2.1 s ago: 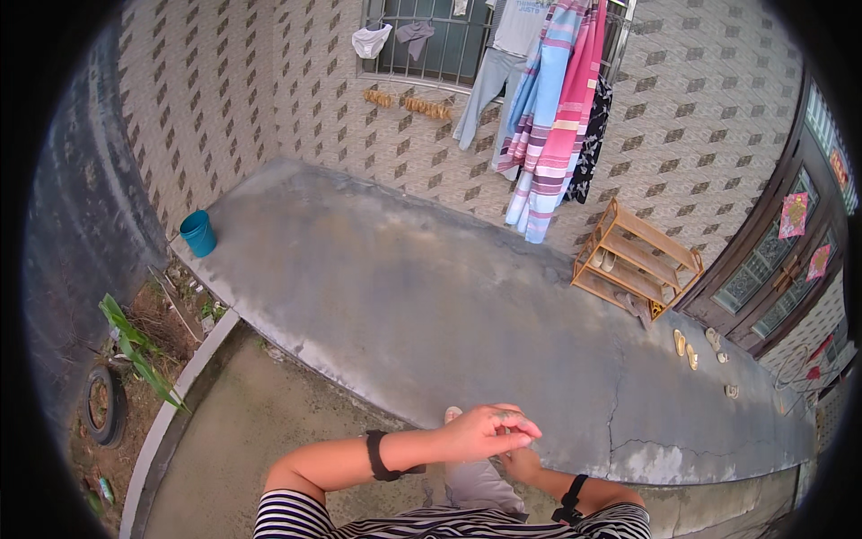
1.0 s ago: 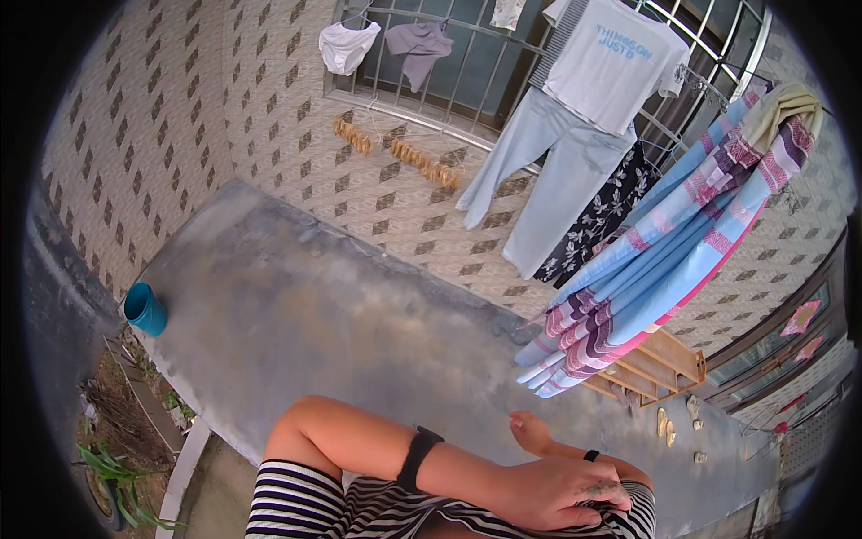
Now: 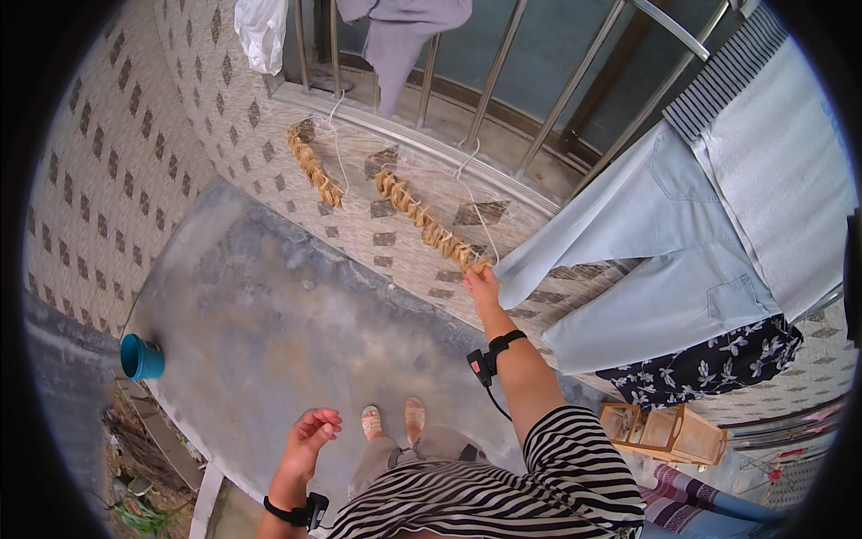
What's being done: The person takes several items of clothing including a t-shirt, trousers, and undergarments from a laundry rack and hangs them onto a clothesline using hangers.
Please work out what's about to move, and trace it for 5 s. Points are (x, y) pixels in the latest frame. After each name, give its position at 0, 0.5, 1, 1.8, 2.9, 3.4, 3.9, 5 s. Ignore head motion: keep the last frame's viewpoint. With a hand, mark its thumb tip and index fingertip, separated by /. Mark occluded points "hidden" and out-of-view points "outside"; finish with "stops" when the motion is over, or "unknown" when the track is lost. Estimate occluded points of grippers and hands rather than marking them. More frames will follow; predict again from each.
white printed t-shirt on teal hanger: (781, 175) (781, 175) (781, 175) (781, 175) (781, 175) (781, 175) (798, 135) (821, 144)
left hand: (333, 427)/(335, 416) (330, 371)/(335, 363) (344, 351)/(350, 345) (467, 280)/(467, 277) (405, 276)/(406, 272) (377, 266)/(381, 264) (419, 306)/(415, 298) (427, 291)/(403, 261)
right hand: (468, 268)/(468, 267) (479, 281)/(479, 285) (488, 294)/(486, 286) (497, 305)/(497, 296) (609, 286)/(617, 278) unknown

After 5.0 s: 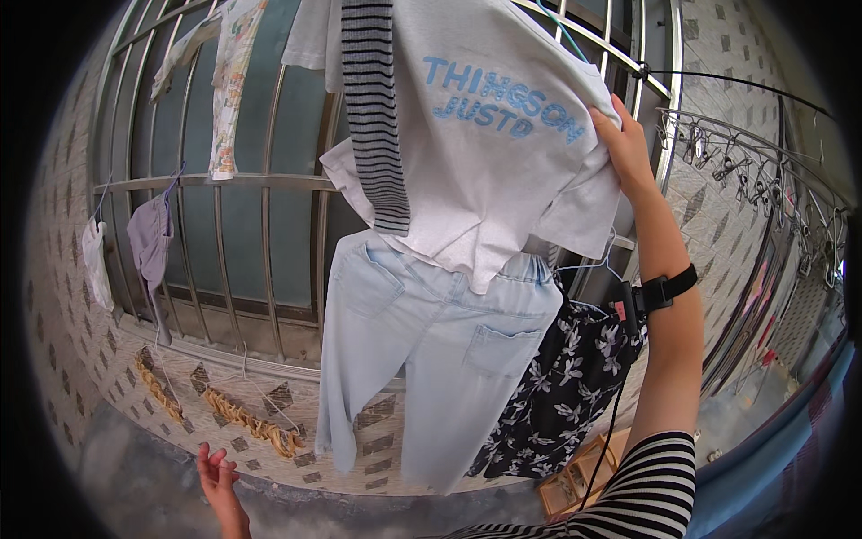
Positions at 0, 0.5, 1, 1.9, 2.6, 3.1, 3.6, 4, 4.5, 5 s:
white printed t-shirt on teal hanger: (478, 141) (262, 413) outside outside outside outside outside outside outside outside
light blue jeans on pink hanger: (431, 350) (431, 350) (431, 350) (428, 333) (434, 307) (445, 348) (274, 530) outside (356, 526) outside
black floral trousers on hanger: (566, 391) (566, 391) (566, 391) (566, 391) (566, 391) (566, 391) (566, 391) (566, 391) (548, 370) (569, 375)
right hand: (593, 113)/(609, 102) (386, 387)/(452, 268) (230, 478)/(179, 461) (528, 289)/(516, 280) (564, 238)/(545, 232) (600, 323)/(573, 304) (382, 538)/(354, 502) (455, 537)/(424, 505) (628, 312)/(627, 314) (663, 322)/(659, 324)

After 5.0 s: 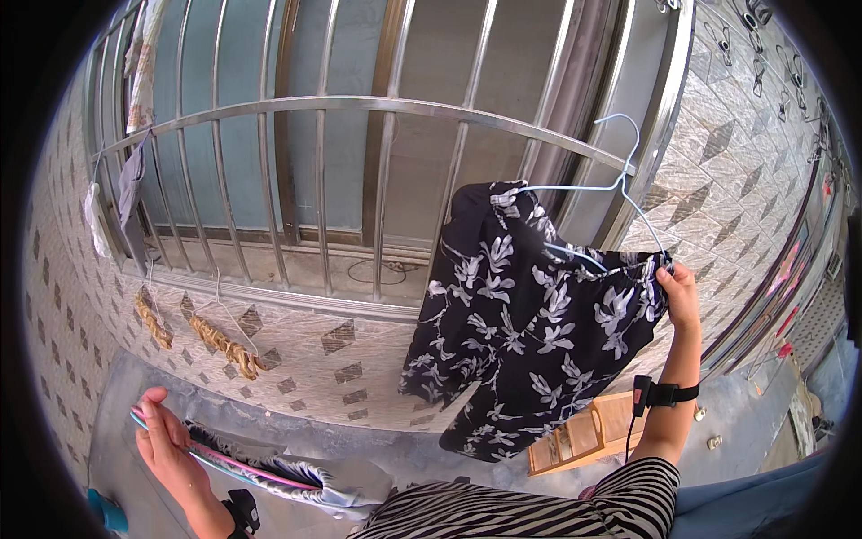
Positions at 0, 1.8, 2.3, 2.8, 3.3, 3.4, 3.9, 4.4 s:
white printed t-shirt on teal hanger: (323, 501) hidden (93, 428) hidden (88, 465) (93, 463) (88, 457) hidden
light blue jeans on pink hanger: (276, 472) (91, 380) (65, 386) hidden hidden (65, 412) hidden hidden
black floral trousers on hanger: (525, 317) (84, 399) (67, 389) hidden hidden hidden hidden hidden
patterned baby pants on hanger: (141, 61) (183, 19) (124, 75) (83, 415) (110, 426) (113, 421) (112, 429) (113, 454)
purple shorts on hanger: (132, 189) (132, 189) (132, 189) (132, 189) (129, 206) (132, 203) (117, 201) (60, 317)

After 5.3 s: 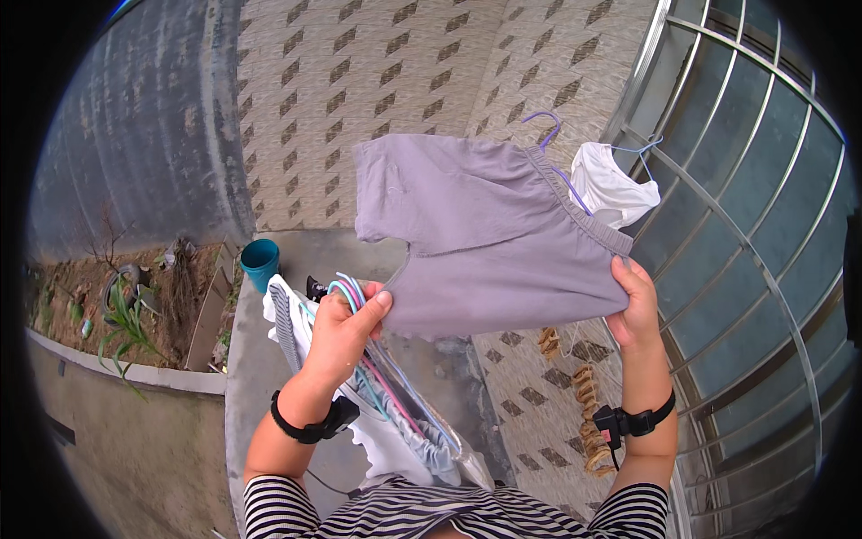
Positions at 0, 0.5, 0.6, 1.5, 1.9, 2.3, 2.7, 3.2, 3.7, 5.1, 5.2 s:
white printed t-shirt on teal hanger: (377, 445) (398, 418) (419, 411) (466, 383) (361, 443) (238, 527) hidden hidden hidden hidden hidden
light blue jeans on pink hanger: (418, 438) (425, 407) (450, 407) (429, 363) (375, 411) (237, 512) outside outside hidden hidden hidden
black floral trousers on hanger: (406, 362) (406, 352) (420, 347) (397, 337) (320, 390) (149, 455) (124, 520) hidden hidden hidden hidden
patterned baby pants on hanger: (458, 451) (463, 417) (476, 405) (467, 353) (387, 389) (248, 485) (181, 525) outside hidden hidden hidden
purple shorts on hanger: (485, 240) (466, 272) (453, 329) (394, 320) (321, 359) (172, 468) hidden hidden hidden hidden hidden
white underpants on blue hanger: (609, 186) (609, 186) (609, 186) (585, 132) (485, 179) (216, 294) (111, 375) hidden hidden hidden hidden
left hand: (383, 297)/(386, 301) (373, 257)/(386, 240) (382, 255)/(397, 245) (344, 258)/(353, 256) (229, 337)/(244, 324) (126, 502)/(126, 480) unknown
right hand: (616, 257)/(597, 245) (504, 365)/(504, 347) (479, 395)/(477, 371) (669, 192)/(662, 183) (570, 186)/(556, 177) (281, 201)/(270, 202) (98, 290)/(98, 297) unknown

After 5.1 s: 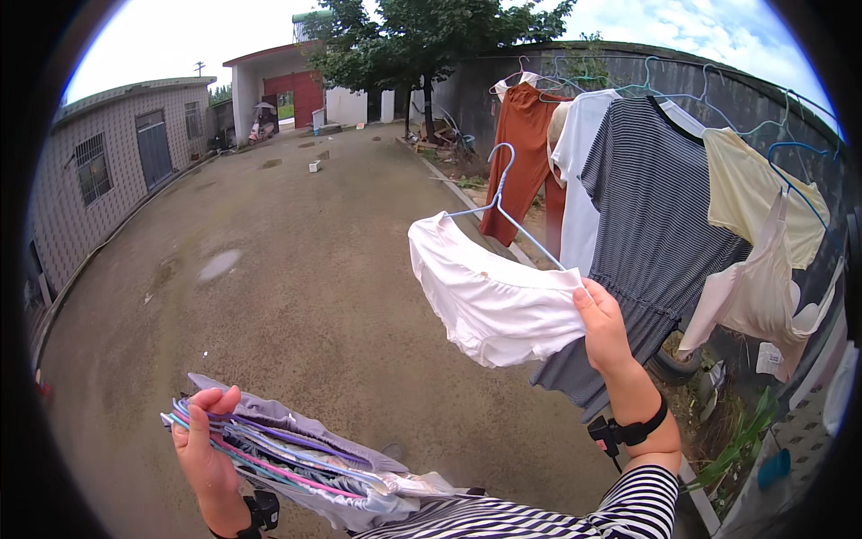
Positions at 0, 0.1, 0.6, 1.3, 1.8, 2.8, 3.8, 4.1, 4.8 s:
white printed t-shirt on teal hanger: (317, 504) (311, 429) (320, 259) (363, 185) (399, 170) (449, 152) stops
light blue jeans on pink hanger: (337, 492) (325, 415) (332, 252) (371, 186) (406, 162) (453, 152) (452, 148) (450, 146) (451, 153)
black floral trousers on hanger: (283, 458) (281, 389) (316, 240) hidden hidden hidden (451, 130) stops
patterned baby pants on hanger: (404, 482) (386, 417) (370, 266) (394, 202) (422, 183) (467, 166) (456, 172) (454, 170) (480, 147)
purple shorts on hanger: (303, 431) (302, 365) (324, 232) (368, 178) (409, 158) (464, 146) (495, 92) (497, 98) (473, 101)
white underpants on blue hanger: (492, 299) (457, 260) (437, 166) (482, 101) (515, 98) (471, 108) stops
left hand: (190, 408)/(212, 398) (205, 340)/(224, 335) (282, 210)/(291, 212) (345, 162)/(350, 163) (397, 143)/(402, 145) (466, 126)/(472, 128) stops
right hand: (574, 289)/(556, 282) (520, 241)/(506, 240) (471, 149)/(465, 152) (494, 85)/(492, 88) (512, 80)/(515, 84) (453, 151)/(461, 155) (484, 77)/(487, 74) (489, 84)/(493, 81) (461, 132)/(464, 134)

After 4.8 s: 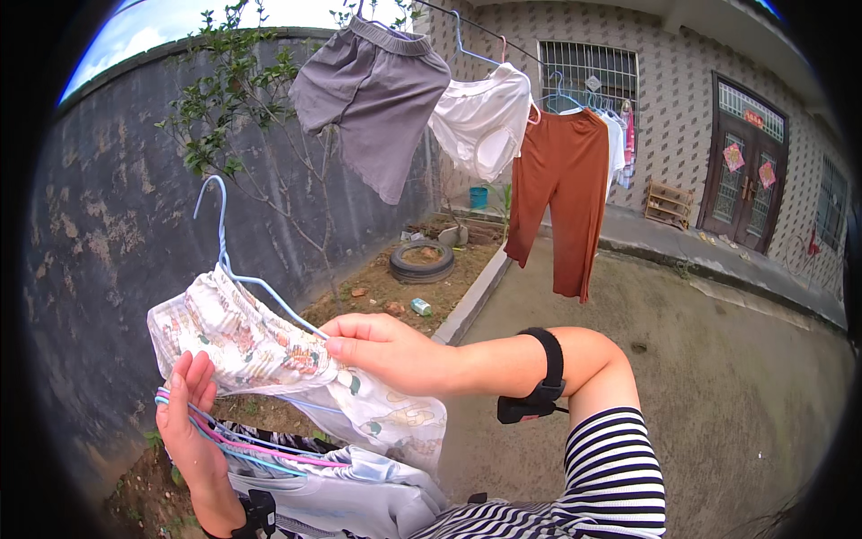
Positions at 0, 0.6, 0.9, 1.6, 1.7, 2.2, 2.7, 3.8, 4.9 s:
white printed t-shirt on teal hanger: (337, 505) (315, 523) (324, 515) (330, 523) (331, 532) outside outside (563, 502) (681, 288)
light blue jeans on pink hanger: (364, 468) (323, 479) (337, 467) (305, 490) (308, 500) (305, 507) (209, 525) (584, 458) (690, 268)
black floral trousers on hanger: (283, 439) (242, 478) (267, 470) (242, 473) (233, 481) (206, 366) (126, 296) (314, 472) hidden
patterned baby pants on hanger: (290, 357) (311, 121) (315, 134) (288, 115) (288, 115) (288, 115) (288, 115) (288, 115) hidden
left hand: (170, 373)/(185, 354) (160, 420)/(170, 397) (164, 414)/(176, 394) (104, 417)/(114, 389) (103, 424)/(114, 398) (105, 459)/(110, 431) (100, 472)/(107, 451) (509, 373)/(530, 359) (690, 262)/(682, 269)
right hand: (326, 347)/(309, 352) (296, 22)/(294, 31) (327, 23)/outside (321, 488)/(304, 482) (319, 495)/(306, 487) (218, 161)/(215, 180) (133, 53)/(133, 60) (593, 482)/(574, 453) (691, 275)/(691, 273)

